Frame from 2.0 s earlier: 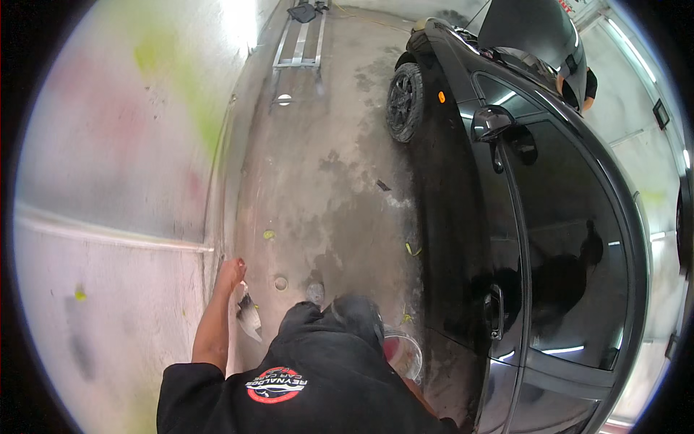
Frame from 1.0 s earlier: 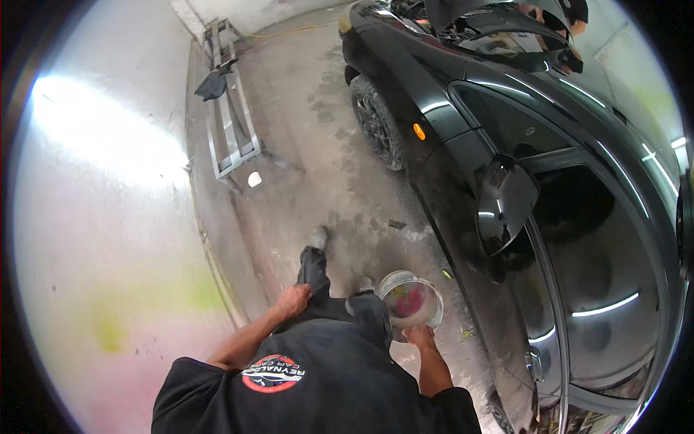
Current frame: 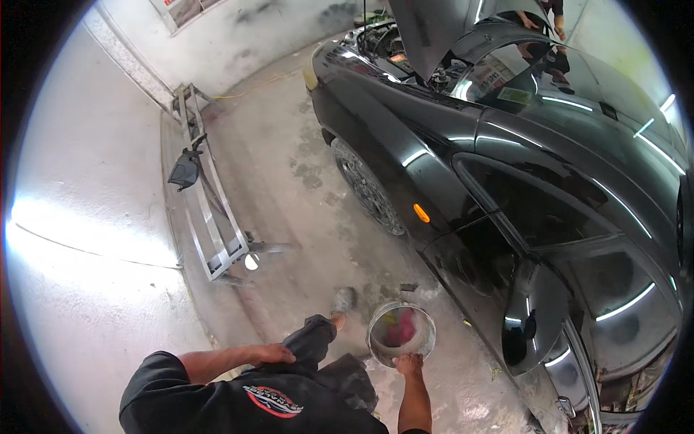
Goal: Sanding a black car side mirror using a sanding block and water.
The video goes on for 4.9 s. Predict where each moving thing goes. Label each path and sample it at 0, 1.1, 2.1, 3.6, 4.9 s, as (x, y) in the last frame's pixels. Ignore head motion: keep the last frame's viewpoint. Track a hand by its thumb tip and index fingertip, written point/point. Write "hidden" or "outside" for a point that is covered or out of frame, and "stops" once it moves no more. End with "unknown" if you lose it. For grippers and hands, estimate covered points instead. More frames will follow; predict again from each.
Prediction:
left hand: (296, 361)/(296, 367) (274, 329)/(285, 326) (338, 320)/(341, 317) (414, 339)/(414, 338) (400, 340)/(403, 339)
right hand: (395, 361)/(405, 359) (389, 412)/(390, 412) (323, 428)/(324, 428) (388, 362)/(388, 359) (379, 370)/(379, 366)

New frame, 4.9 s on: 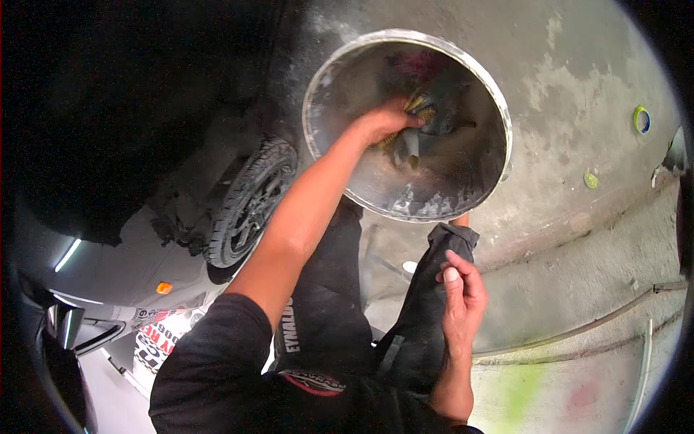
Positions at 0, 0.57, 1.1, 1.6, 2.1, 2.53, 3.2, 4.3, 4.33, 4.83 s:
bunch of gray and yellow sandpaper sheets: (425, 117) (392, 127) (410, 155) (378, 141) (355, 145) (360, 141) (317, 161) (323, 179) (320, 180) (312, 177)
left hand: (423, 121)/(425, 108) (392, 144)/(399, 124) (397, 193)/(404, 163) (379, 165)/(388, 145) (349, 150)/(366, 140) (359, 147)/(372, 137) (321, 179)/(329, 161) (311, 197)/(322, 180) stops
right hand: (451, 269)/(448, 257) (433, 220)/(431, 206) (445, 149)/(439, 133) (425, 175)/(439, 155) (399, 182)/(405, 161) (406, 190)/(429, 171) (442, 91)/(453, 81) (443, 87)/(466, 79) (440, 88)/(462, 79) (407, 129)/(413, 122)

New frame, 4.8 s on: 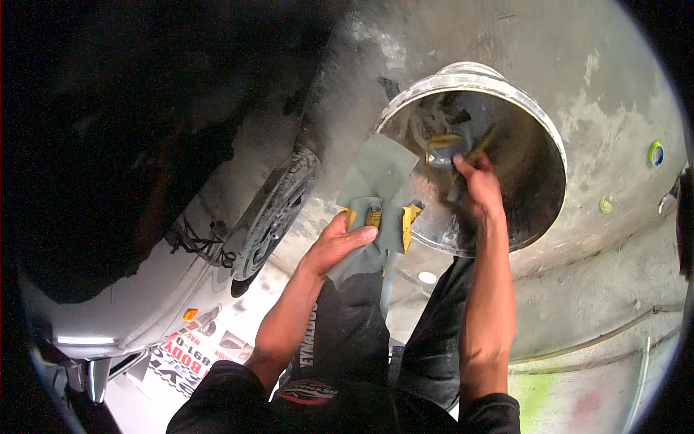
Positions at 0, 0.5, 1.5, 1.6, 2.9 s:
bunch of gray and yellow sandpaper sheets: (375, 206) (382, 191) (416, 157) (417, 157) (425, 162)
bunch of curled yellow and gray sandpaper pieces: (460, 146) (491, 189) (488, 199) (489, 199) (491, 186)
left hand: (376, 231)/(379, 213) (384, 218)/(386, 208) (417, 177)/(410, 185) (418, 178)/(411, 185) (403, 190)/(407, 198)
right hand: (459, 159)/(463, 151) (478, 207)/(482, 186) (481, 221)/(480, 198) (481, 221)/(480, 198) (483, 201)/(485, 189)

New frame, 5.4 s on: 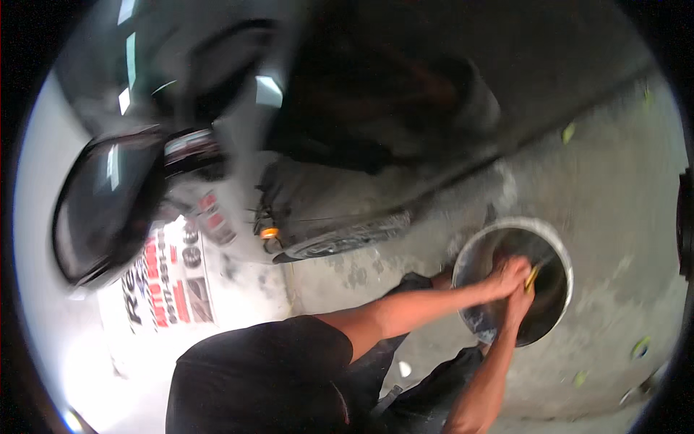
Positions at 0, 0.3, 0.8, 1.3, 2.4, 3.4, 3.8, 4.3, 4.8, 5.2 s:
folded gray sandpaper with yellow backing: (531, 278) (501, 364) (71, 332) (123, 263) (111, 242) (120, 174) (121, 174) (107, 233) (110, 215) (115, 199)
left hand: (531, 270)/(528, 270) (478, 377)/(497, 354) (94, 282)/(79, 255) (124, 174)/(133, 148) (129, 162)/(142, 151) (129, 166)/(140, 151) (130, 168)/(141, 154) (134, 168)/(145, 154) (131, 166)/(144, 149) (131, 167)/(145, 149)
right hand: (523, 277)/(525, 268) (485, 368)/(493, 350) (77, 338)/(74, 315) (135, 292)/(102, 239) (115, 272)/(93, 219) (115, 210)/(111, 167) (118, 202)/(115, 160) (106, 262)/(97, 214) (110, 242)/(99, 193) (113, 224)/(104, 179)

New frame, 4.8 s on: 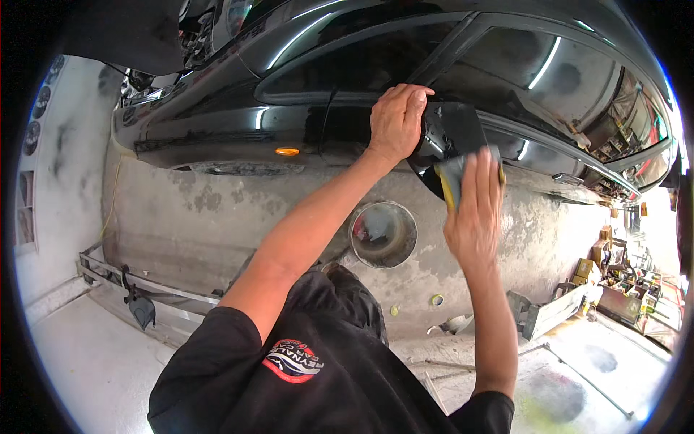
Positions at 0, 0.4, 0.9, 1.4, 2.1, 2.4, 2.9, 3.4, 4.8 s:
folded gray sandpaper with yellow backing: (463, 174) (460, 158) (454, 119) (446, 140) (449, 117) (461, 137) (453, 116) (459, 172) (501, 272)
left hand: (426, 90)/(433, 92) (426, 91)/(434, 95) (423, 91)/(432, 93) (412, 89)/(419, 95) (426, 89)/(434, 93) (426, 89)/(434, 93) (427, 89)/(435, 92) (418, 89)/(425, 91) (494, 239)/(503, 185)
right hand: (463, 196)/(478, 158) (461, 182)/(474, 143) (458, 144)/(459, 99) (453, 164)/(452, 125) (456, 140)/(456, 99) (464, 165)/(469, 119) (457, 153)/(463, 108) (460, 196)/(467, 158) (506, 278)/(501, 266)

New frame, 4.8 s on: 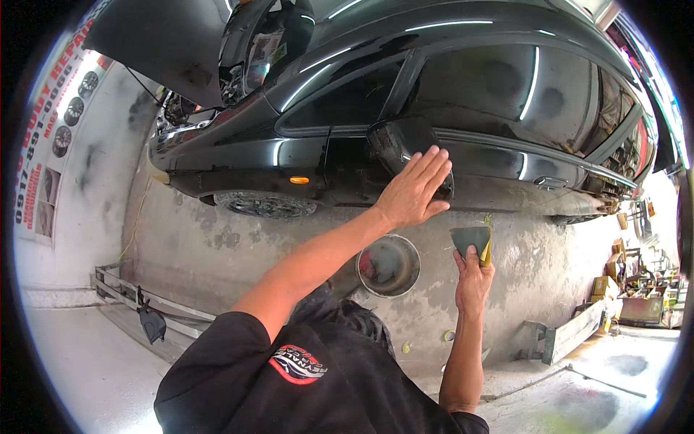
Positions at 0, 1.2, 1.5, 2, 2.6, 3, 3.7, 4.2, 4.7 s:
folded gray sandpaper with yellow backing: (472, 243) (388, 200) (386, 209) (428, 175) (423, 162) (404, 132) (438, 158) (430, 129) (427, 137)
left hand: (452, 207)/(449, 164) (402, 219)/(401, 171) (389, 208)/(391, 195) (429, 188)/(425, 163) (423, 175)/(419, 149) (407, 139)/(404, 119) (438, 170)/(439, 150) (431, 138)/(434, 118) (428, 153)/(430, 132)
right hand: (476, 246)/(472, 239) (419, 175)/(399, 192) (445, 208)/(421, 219) (448, 146)/(447, 134) (445, 148)/(440, 135) (444, 147)/(437, 136) (455, 147)/(443, 138) stops

